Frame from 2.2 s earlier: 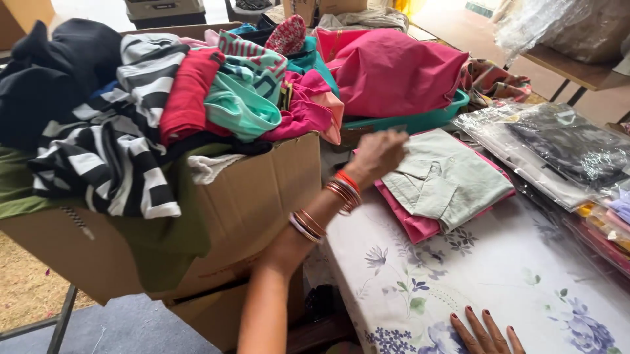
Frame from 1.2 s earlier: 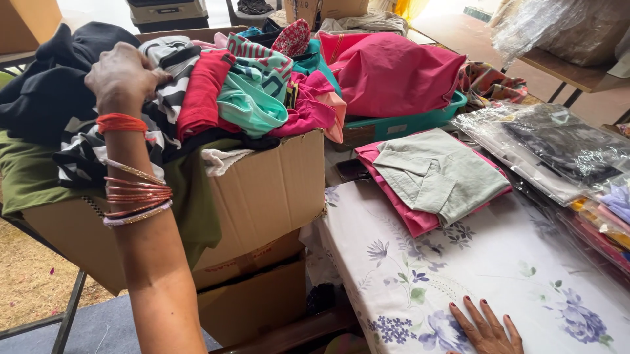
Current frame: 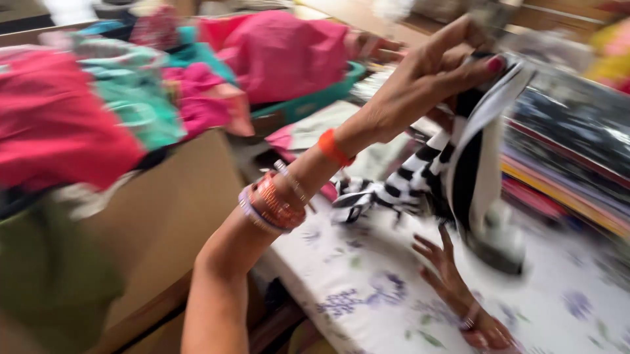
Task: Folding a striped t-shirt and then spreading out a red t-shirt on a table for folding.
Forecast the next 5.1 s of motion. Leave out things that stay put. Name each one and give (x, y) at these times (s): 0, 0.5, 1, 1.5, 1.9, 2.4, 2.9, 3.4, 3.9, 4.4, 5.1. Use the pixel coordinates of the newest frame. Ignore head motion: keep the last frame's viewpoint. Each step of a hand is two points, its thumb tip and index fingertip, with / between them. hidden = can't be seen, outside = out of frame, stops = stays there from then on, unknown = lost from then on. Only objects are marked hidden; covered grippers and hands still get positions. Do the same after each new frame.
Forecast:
black and white striped t-shirt: (448, 172) (545, 262) (551, 335) outside outside (598, 301) (607, 339) outside outside outside outside
left hand: (488, 66)/(492, 54) outside outside outside (526, 293)/(541, 304) (550, 192)/(559, 181) (496, 286)/(500, 288) (474, 264)/(484, 272) (518, 270)/(500, 248) (527, 231)/(528, 217) (502, 226)/(533, 207)
right hand: (415, 271)/(427, 237) outside/(556, 338) outside outside outside outside outside outside outside outside outside

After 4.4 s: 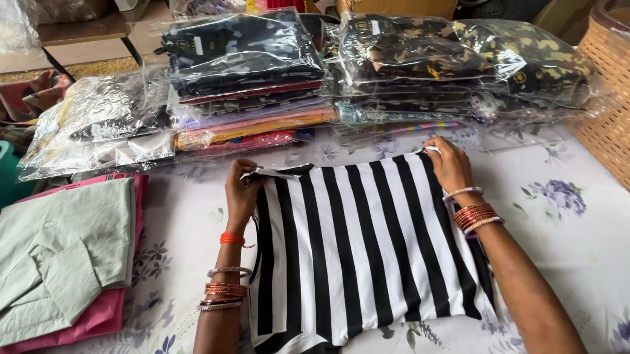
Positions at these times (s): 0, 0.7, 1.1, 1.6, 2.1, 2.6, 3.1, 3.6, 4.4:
black and white striped t-shirt: (359, 246) (356, 238) (349, 234) (348, 239) (360, 255) (363, 268) stops
left hand: (264, 177)/(254, 168) (251, 187)/(249, 157) (277, 301)/(256, 267) (265, 329)/(264, 298) outside/(259, 347) (270, 332)/(264, 313) (301, 322)/(275, 276) (333, 249)/(320, 213) (328, 227)/(312, 200)
right hand: (427, 149)/(428, 145) (425, 153)/(440, 136) (483, 271)/(485, 250) (486, 293)/(480, 278) (532, 298)/(526, 290) (505, 320)/(494, 289) (439, 302)/(421, 257) (383, 269)/(377, 220) (422, 176)/(423, 158)

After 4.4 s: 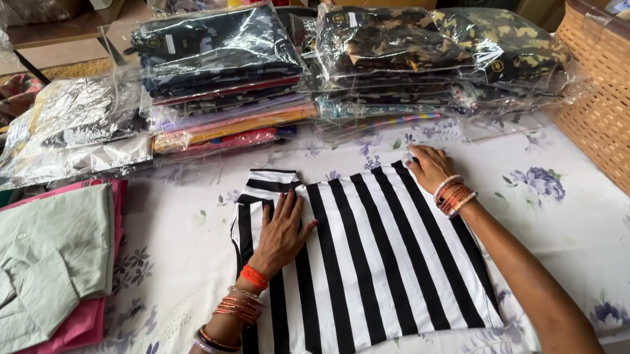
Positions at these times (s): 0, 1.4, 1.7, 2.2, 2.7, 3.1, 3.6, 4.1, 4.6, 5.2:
left hand: (315, 223)/(298, 196) (246, 213)/(231, 194) (322, 250)/(302, 211) outside/(262, 309) (337, 257)/(339, 226) (336, 256)/(339, 226) (329, 250)/(338, 228) (336, 260)/(339, 233) outside (346, 246)/(339, 213)
right hand: (408, 166)/(408, 147) (397, 174)/(404, 149) (377, 212)/(377, 174) (443, 277)/(437, 233) (361, 328)/(335, 295) outside (337, 345)/(312, 310) outside/(320, 337) (448, 296)/(438, 252) (352, 259)/(346, 221)

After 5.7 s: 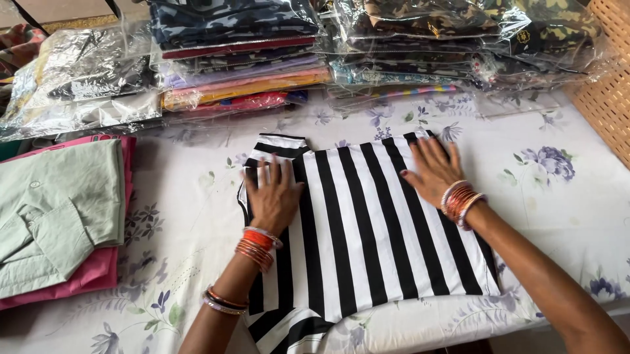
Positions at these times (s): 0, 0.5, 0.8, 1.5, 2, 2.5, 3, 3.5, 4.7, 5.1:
left hand: (304, 185)/(286, 158) (309, 177)/(301, 153) (292, 173)/(281, 151) (278, 195)/(248, 172) (335, 225)/(316, 188) (266, 275)/(254, 241) outside/(301, 313) (285, 347)/(291, 327) (239, 353)/(272, 324) outside/(283, 288)
right hand: (406, 171)/(417, 144) (404, 148)/(409, 124) (412, 144)/(421, 120) (427, 182)/(431, 154) (398, 225)/(401, 185) (455, 242)/(453, 203) (458, 284)/(445, 238) (428, 338)/(406, 285) outside/(316, 350) (332, 312)/(323, 307)

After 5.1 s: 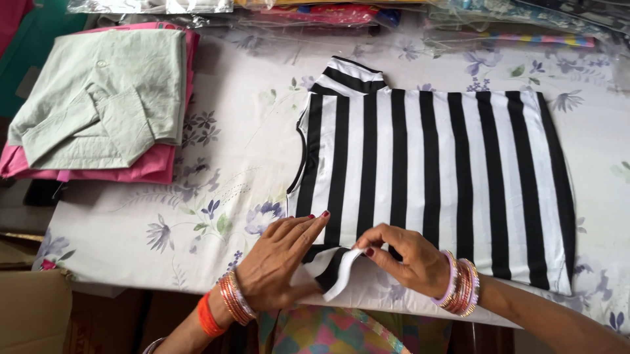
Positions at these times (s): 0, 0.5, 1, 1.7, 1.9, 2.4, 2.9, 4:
black and white striped t-shirt: (423, 179) (423, 179) (414, 175) (414, 175) (421, 178) (423, 161) (424, 159) (430, 158)
left hand: (308, 285)/(326, 216) (343, 263)/(338, 212) (324, 248)/(340, 226) (312, 258)/(324, 249) (312, 257)/(322, 248) (323, 180)/(328, 166) (306, 170)/(287, 127) (304, 215)/(303, 162)
right hand: (370, 252)/(361, 246) (368, 234)/(362, 228) (423, 274)/(432, 232) (568, 284)/(560, 257) (579, 280)/(573, 254) (564, 234)/(558, 216) (550, 221)/(567, 193) (560, 231)/(586, 187)

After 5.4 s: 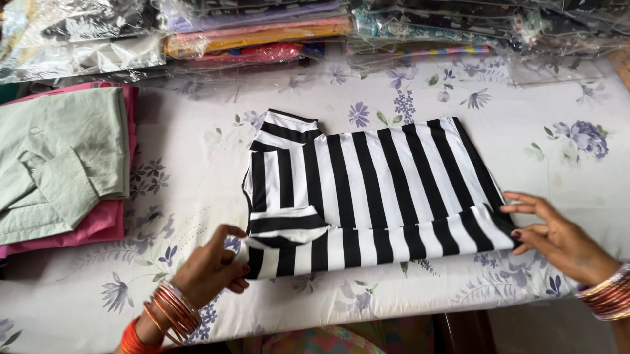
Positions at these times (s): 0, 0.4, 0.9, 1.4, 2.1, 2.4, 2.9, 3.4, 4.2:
left hand: (242, 260)/(243, 239) (243, 255)/(228, 218) (298, 239)/(296, 219) (281, 219)/(277, 204) (290, 293)/(277, 239) (342, 297)/(347, 243) (291, 255)/(284, 223) (289, 140)/(270, 105) (278, 150)/(268, 138)
right hand: (512, 230)/(506, 194) (515, 224)/(515, 200) (463, 236)/(470, 221) (468, 220)/(475, 200) (433, 259)/(433, 209) (401, 282)/(396, 227) (468, 240)/(470, 197) (439, 137)/(431, 113) (438, 148)/(445, 139)

